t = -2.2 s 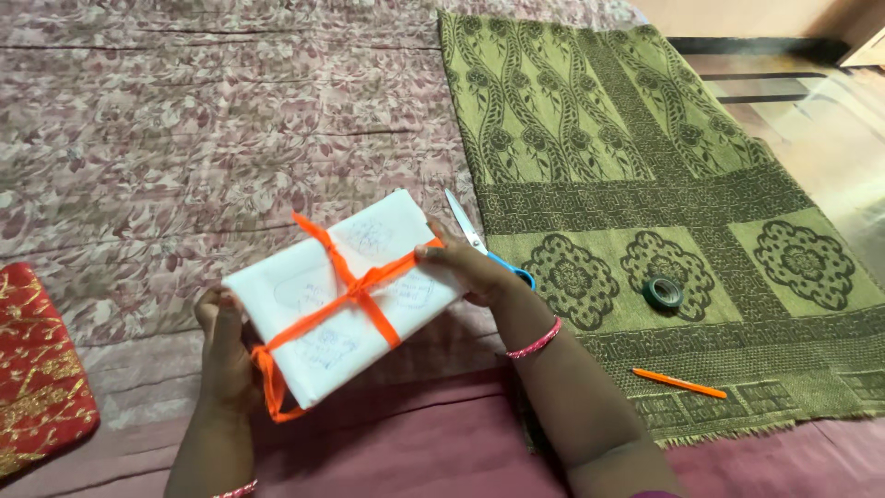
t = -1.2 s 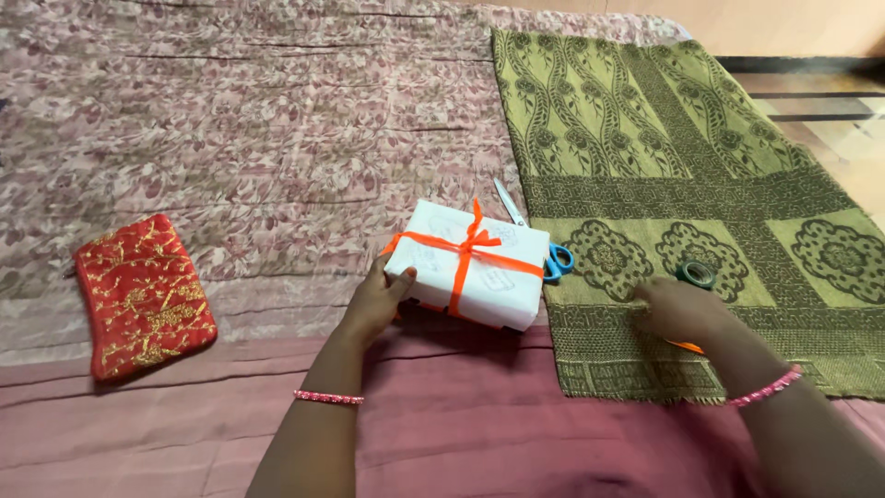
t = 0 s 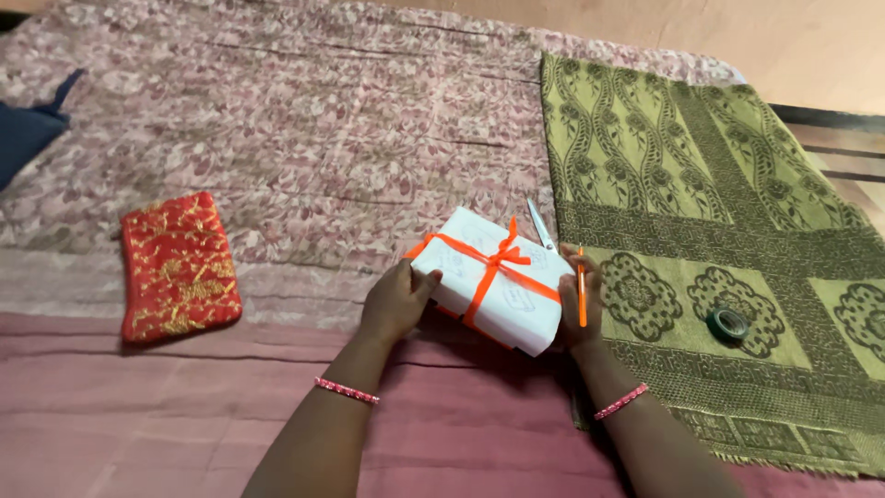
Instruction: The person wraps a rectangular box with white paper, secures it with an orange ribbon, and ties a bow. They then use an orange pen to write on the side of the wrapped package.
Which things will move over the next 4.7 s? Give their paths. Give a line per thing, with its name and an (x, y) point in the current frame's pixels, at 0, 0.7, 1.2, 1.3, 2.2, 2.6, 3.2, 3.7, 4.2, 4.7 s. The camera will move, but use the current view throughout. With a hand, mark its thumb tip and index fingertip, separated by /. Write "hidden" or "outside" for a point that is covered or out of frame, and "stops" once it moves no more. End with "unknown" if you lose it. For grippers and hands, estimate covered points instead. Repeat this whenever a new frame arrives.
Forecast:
white and orange wrapped box with ribbon: (492, 281) (514, 296) (500, 302) (501, 305) (482, 287) (460, 275) (424, 315) (465, 314) (463, 310) (474, 321)
orange pen: (581, 290) (607, 269) (595, 275) (593, 281) (572, 302) (522, 379) (415, 438) (510, 353) (492, 311) (482, 299)
left hand: (441, 272)/(418, 276) (461, 290)/(426, 263) (446, 282)/(414, 262) (447, 283)/(417, 260) (422, 289)/(408, 297) (416, 267)/(417, 249) (356, 253)/(365, 254) (424, 280)/(391, 251) (442, 290)/(390, 253) (453, 300)/(416, 258)
right hand: (564, 277)/(574, 255) (596, 249)/(577, 245) (579, 261)/(559, 256) (581, 261)/(558, 256) (553, 289)/(576, 267) (493, 362)/(516, 339) (440, 433)/(414, 429) (519, 319)/(509, 305) (516, 312)/(484, 306) (487, 331)/(482, 324)

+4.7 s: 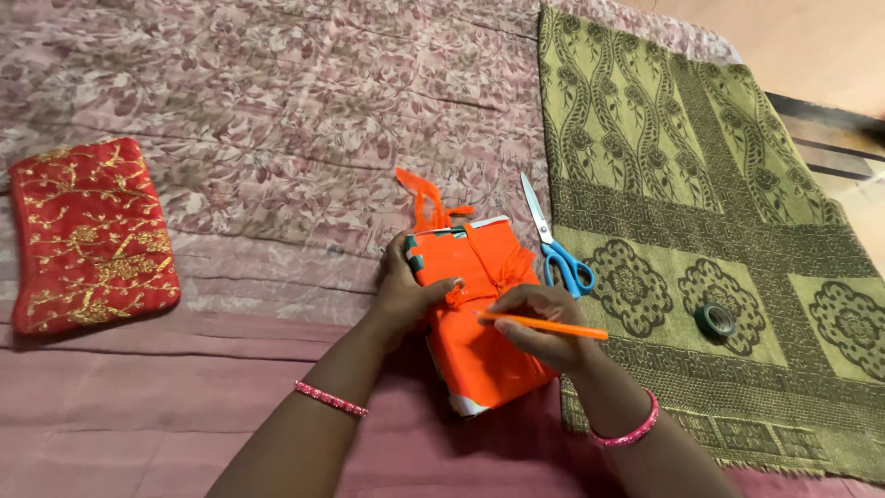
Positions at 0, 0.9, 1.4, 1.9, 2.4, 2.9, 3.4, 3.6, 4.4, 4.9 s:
orange pen: (545, 325) (528, 328) (533, 325) (529, 329) (541, 324) (529, 328) (532, 326) (527, 324) stops
right hand: (500, 328)/(494, 319) (487, 338)/(486, 332) (488, 338)/(488, 330) (485, 339)/(487, 327) (489, 335)/(490, 326) (485, 338)/(486, 327) (488, 333)/(487, 326) (482, 331)/(485, 322) (484, 326)/(486, 317) (485, 321)/(488, 315)

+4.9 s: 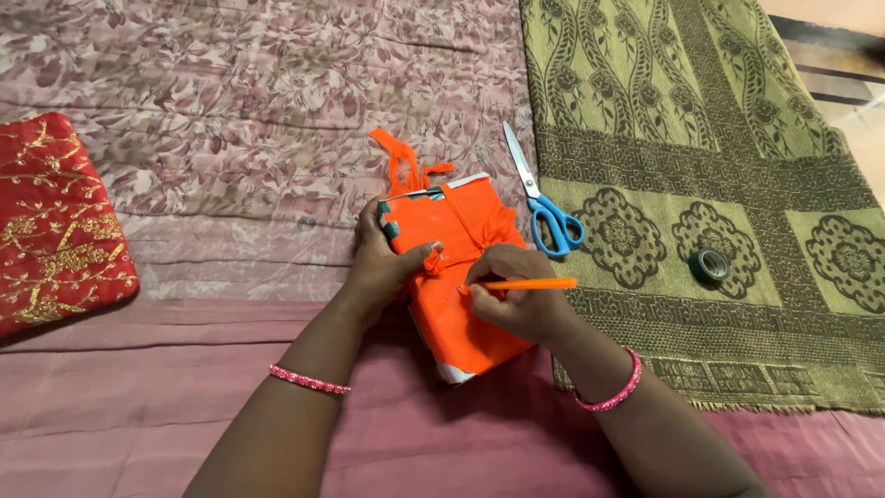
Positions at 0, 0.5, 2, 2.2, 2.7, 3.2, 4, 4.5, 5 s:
orange pen: (519, 285) (529, 311) (523, 303) (523, 305) (521, 300) (520, 295) (526, 287) stops
right hand: (473, 291)/(476, 284) (480, 322)/(480, 314) (478, 316)/(477, 306) (478, 313)/(478, 305) (476, 306)/(477, 296) (478, 302)/(477, 292) (481, 293)/(483, 287) stops

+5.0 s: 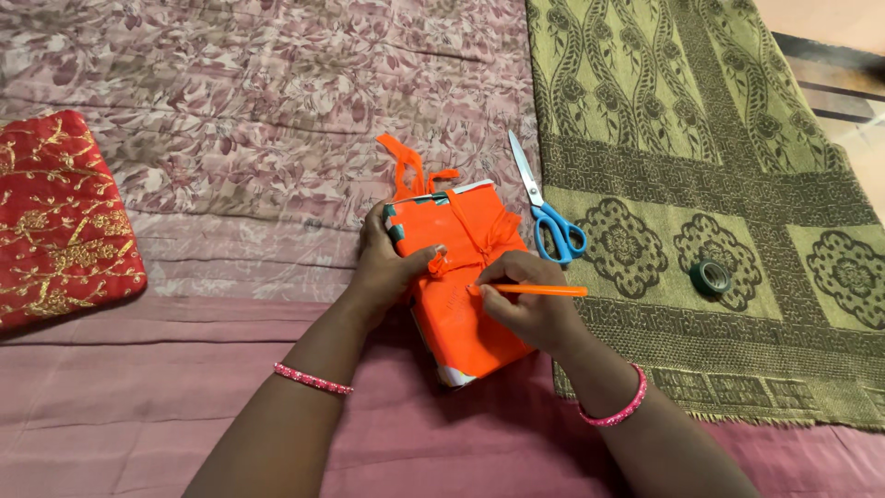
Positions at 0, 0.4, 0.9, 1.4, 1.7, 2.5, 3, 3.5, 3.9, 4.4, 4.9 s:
orange pen: (530, 289) (548, 277) (570, 297) (538, 324) (535, 323) (538, 316) (538, 317) (539, 313) (539, 311) (546, 291) (541, 298)
right hand: (487, 292)/(487, 284) (499, 280)/(501, 278) (523, 307)/(518, 297) (497, 337)/(497, 329) (494, 340)/(495, 332) (498, 331)/(498, 321) (497, 330)/(499, 322) (498, 326)/(498, 317) (500, 321)/(501, 314) (506, 305)/(507, 299) (502, 311)/(500, 306)

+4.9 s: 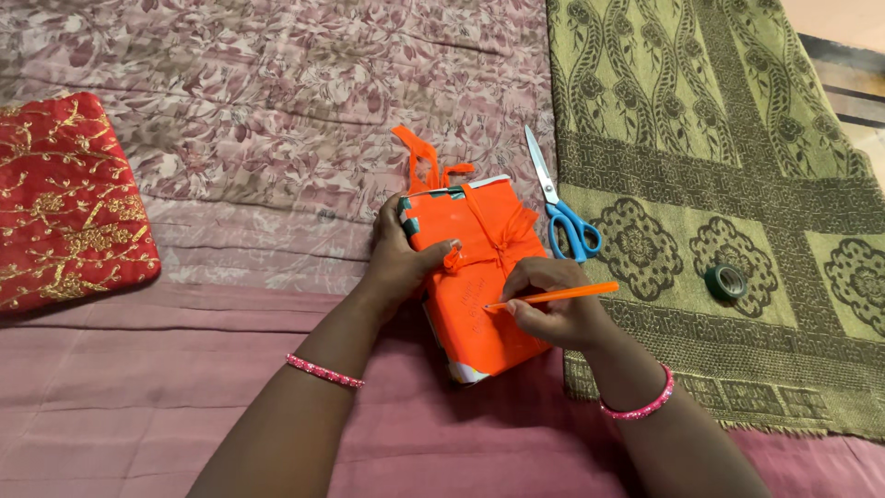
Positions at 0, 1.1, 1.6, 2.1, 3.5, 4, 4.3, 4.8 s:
orange pen: (553, 296) (550, 295) (549, 294) (549, 293) (552, 289) (605, 264) (629, 271) (570, 313)
right hand: (513, 308)/(511, 302) (509, 304)/(509, 297) (510, 303)/(510, 295) (508, 301)/(509, 294) (510, 291)/(513, 285) (558, 254)/(552, 244) (589, 261)/(575, 246) (528, 323)/(528, 316)

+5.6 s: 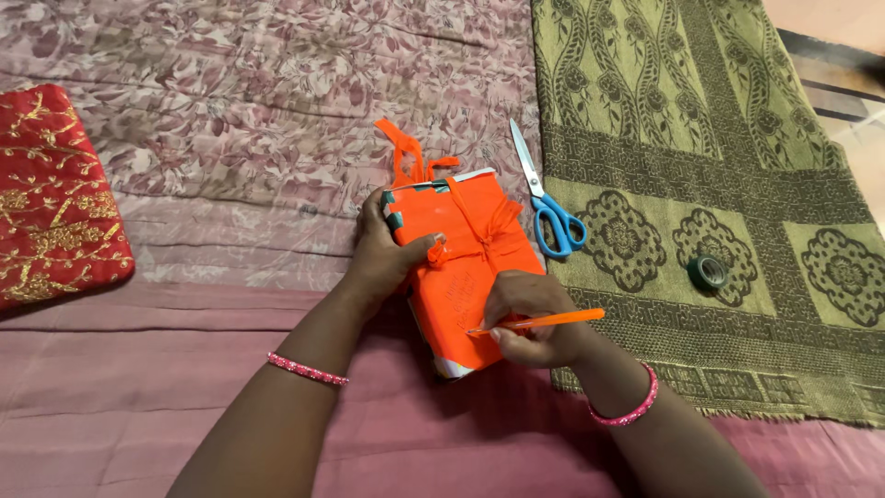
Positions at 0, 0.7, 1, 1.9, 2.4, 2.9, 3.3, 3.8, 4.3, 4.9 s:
orange pen: (539, 322) (539, 319) (538, 316) (537, 307) (548, 280) (542, 293) (542, 290) (543, 286) (569, 277) (519, 319)
right hand: (500, 335)/(497, 328) (496, 330)/(501, 323) (496, 326)/(498, 319) (496, 313)/(500, 306) (511, 292)/(509, 288) (502, 302)/(501, 295) (500, 296)/(502, 289) (500, 288)/(504, 281) (511, 272)/(512, 266) (474, 326)/(472, 313)

